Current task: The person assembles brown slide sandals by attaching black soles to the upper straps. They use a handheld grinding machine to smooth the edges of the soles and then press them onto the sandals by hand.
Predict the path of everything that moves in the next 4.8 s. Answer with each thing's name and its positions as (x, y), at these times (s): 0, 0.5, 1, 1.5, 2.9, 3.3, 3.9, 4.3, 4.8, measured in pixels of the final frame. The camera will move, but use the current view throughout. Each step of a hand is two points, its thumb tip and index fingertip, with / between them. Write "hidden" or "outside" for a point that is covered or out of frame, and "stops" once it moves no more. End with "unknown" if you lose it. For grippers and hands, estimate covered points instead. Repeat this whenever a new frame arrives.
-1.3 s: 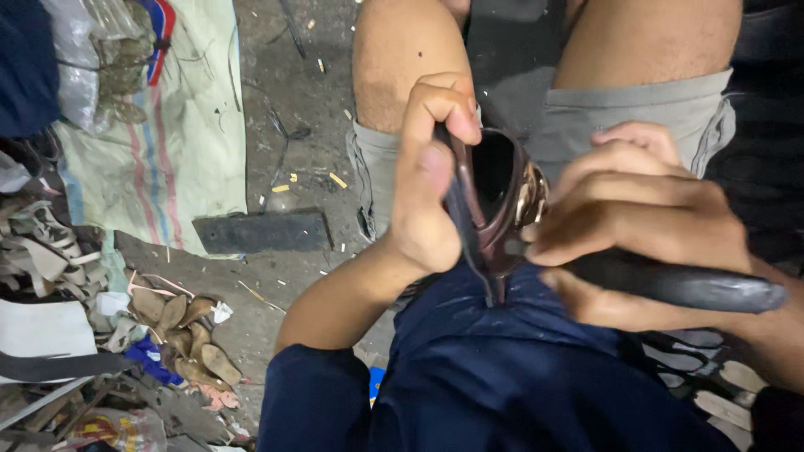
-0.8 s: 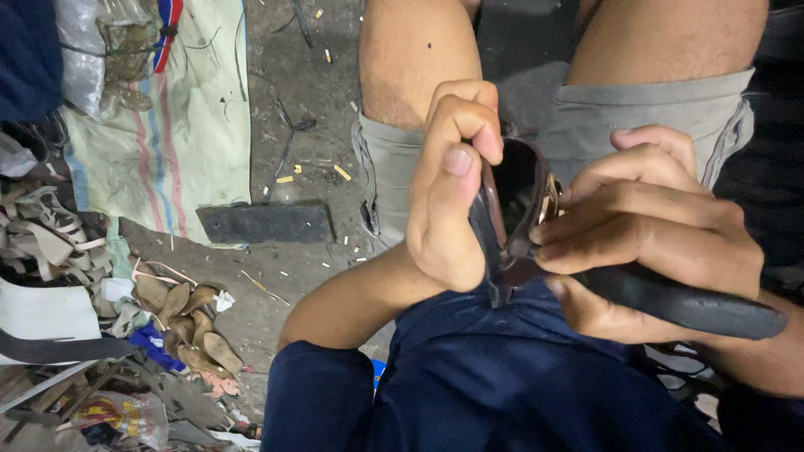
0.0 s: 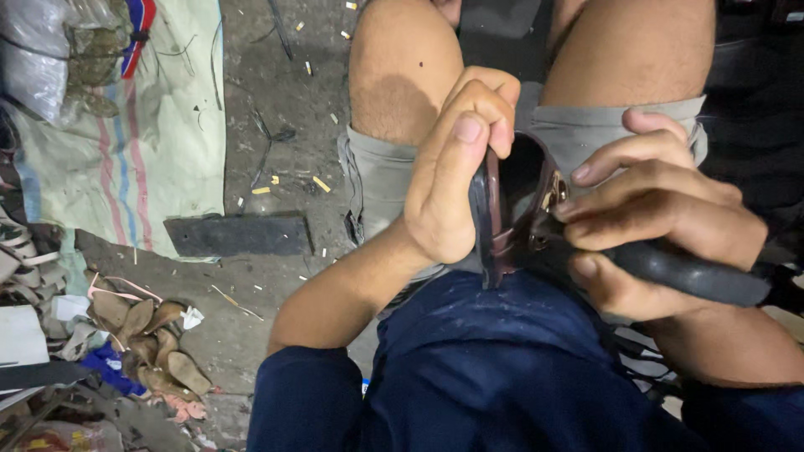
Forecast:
brown slide sandal with gold buckle: (515, 201) (528, 220) (585, 200) (555, 223) (521, 175) (503, 160) (482, 173) (470, 183) (487, 176)
black-handled metal hand tool: (651, 264) (669, 273) (664, 305) (652, 332) (616, 307) (593, 290) (580, 300) (588, 309) (610, 285)
left hand: (466, 121)/(492, 154) (497, 169)/(526, 179) (530, 292)/(591, 189) (485, 328)/(526, 161) (503, 217)/(469, 115) (493, 205)/(422, 110) (462, 193)/(424, 119) (460, 221)/(449, 146) (440, 139)/(522, 143)
right hand: (574, 252)/(589, 235) (561, 258)/(580, 236) (576, 305)/(604, 291) (577, 329)/(599, 314) (555, 301)/(557, 283) (531, 295)/(532, 279) (513, 269)/(519, 267) (522, 283)/(527, 274) (588, 267)/(576, 242)

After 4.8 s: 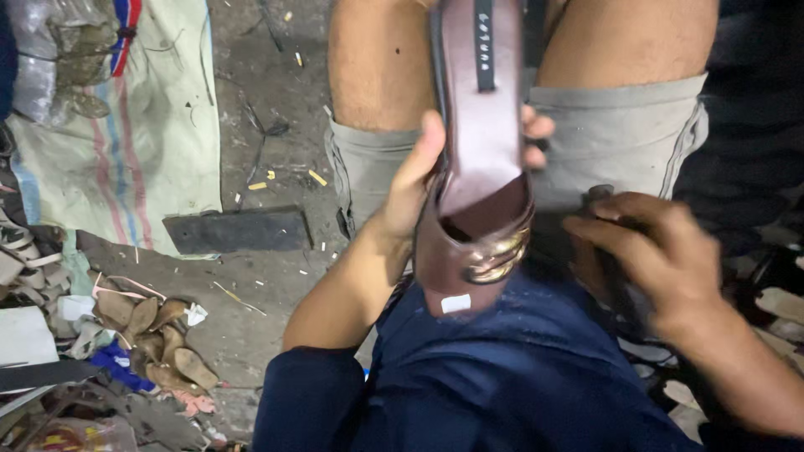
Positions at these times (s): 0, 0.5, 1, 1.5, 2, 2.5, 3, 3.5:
brown slide sandal with gold buckle: (480, 157) (558, 188) outside outside outside outside hidden hidden
black-handled metal hand tool: (611, 264) (583, 237) (557, 211) (557, 211) (557, 211) (557, 211) hidden hidden
left hand: (427, 119)/(515, 121) (560, 201)/(574, 201) outside outside outside outside outside outside
right hand: (586, 246)/(574, 221) (673, 143)/(697, 66) outside outside outside outside unknown

